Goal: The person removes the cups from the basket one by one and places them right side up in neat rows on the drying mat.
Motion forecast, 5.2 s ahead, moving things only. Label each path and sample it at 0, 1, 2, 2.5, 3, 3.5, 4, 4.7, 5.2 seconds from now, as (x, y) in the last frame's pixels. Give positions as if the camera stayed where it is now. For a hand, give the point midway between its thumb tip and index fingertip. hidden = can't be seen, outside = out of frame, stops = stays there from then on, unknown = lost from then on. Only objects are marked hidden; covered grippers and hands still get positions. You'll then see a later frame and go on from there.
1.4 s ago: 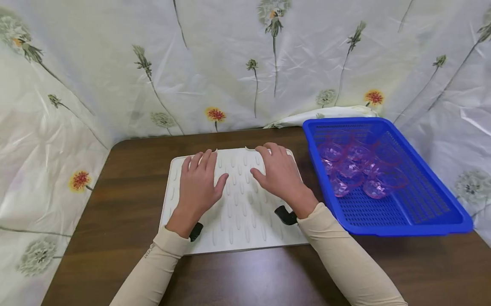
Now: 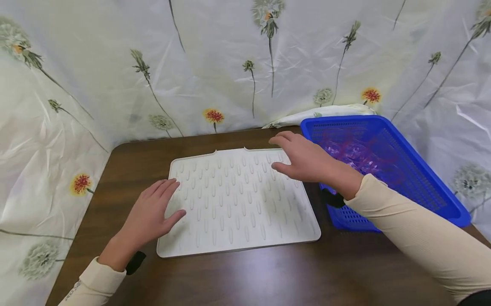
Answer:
pink transparent cup: (381, 180) (381, 180) (381, 180) (378, 179) (375, 178) (375, 178) (381, 169) (385, 140) (360, 118)
left hand: (194, 196) (184, 230) stops
right hand: (280, 154) (363, 151) (394, 169) (387, 172) (380, 173) (380, 173) (389, 162) (395, 132) (367, 111)

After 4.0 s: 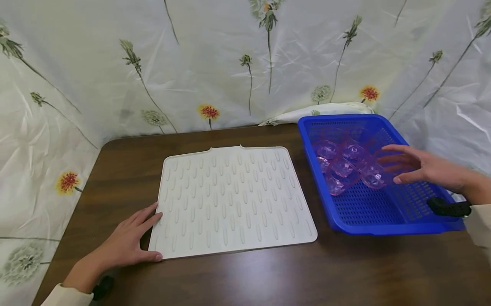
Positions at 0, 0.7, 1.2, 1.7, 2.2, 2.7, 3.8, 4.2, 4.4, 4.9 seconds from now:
pink transparent cup: (381, 171) (387, 141) (361, 117) (300, 110) (259, 125) (226, 140) (193, 156) (187, 158) (185, 160) (184, 162)
right hand: (388, 163) (395, 132) (368, 110) (307, 103) (270, 119) (235, 135) (203, 151) (198, 153) (195, 155) (194, 158)

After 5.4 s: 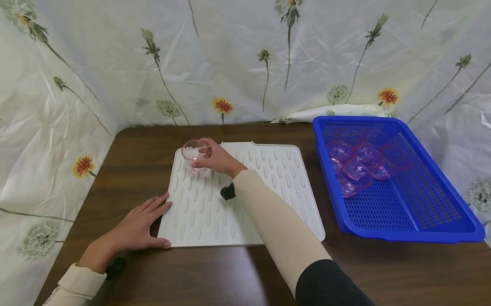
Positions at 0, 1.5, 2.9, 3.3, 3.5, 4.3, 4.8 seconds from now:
right hand: (207, 152) (308, 128) (367, 170) (371, 172) (369, 172) (354, 178) (354, 178)

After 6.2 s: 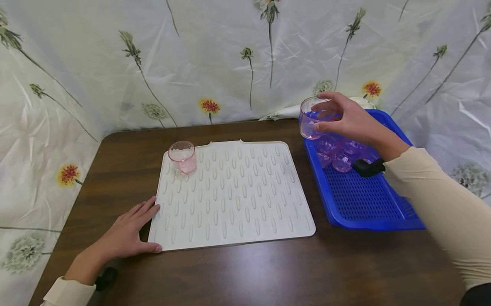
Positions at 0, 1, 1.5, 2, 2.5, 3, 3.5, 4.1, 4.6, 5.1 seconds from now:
pink transparent cup: (314, 118) (258, 131) (232, 143) (219, 148) (215, 152) stops
right hand: (321, 112) (266, 127) (240, 140) (227, 145) (224, 148) (223, 150) (221, 151) (222, 150) (231, 132) (259, 109)

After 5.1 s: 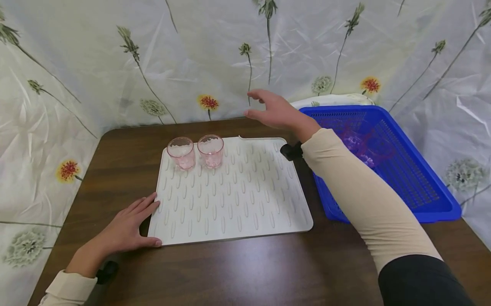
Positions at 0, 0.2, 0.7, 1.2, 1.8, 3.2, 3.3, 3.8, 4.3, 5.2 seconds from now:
pink transparent cup: (375, 155) (375, 155) (375, 155) (375, 155) (375, 155) (361, 155) (359, 154) (357, 154) (356, 153) (378, 113)
right hand: (257, 106) (273, 103) (306, 107) (350, 115) (373, 126) (368, 148) (366, 147) (365, 146) (364, 146) (389, 110)

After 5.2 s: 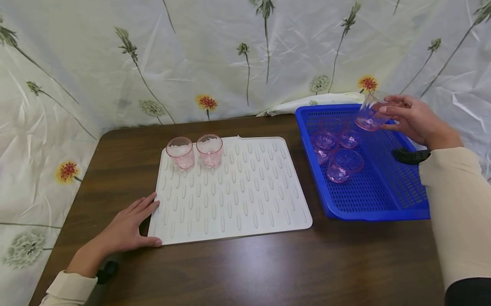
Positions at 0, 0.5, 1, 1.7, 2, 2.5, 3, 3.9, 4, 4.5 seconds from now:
pink transparent cup: (374, 111) (313, 89) (250, 118) (237, 139) (237, 140) (239, 145) stops
right hand: (386, 108) (323, 84) (261, 114) (248, 135) (247, 136) (248, 143) (249, 144) (256, 138) (258, 135) (274, 118)

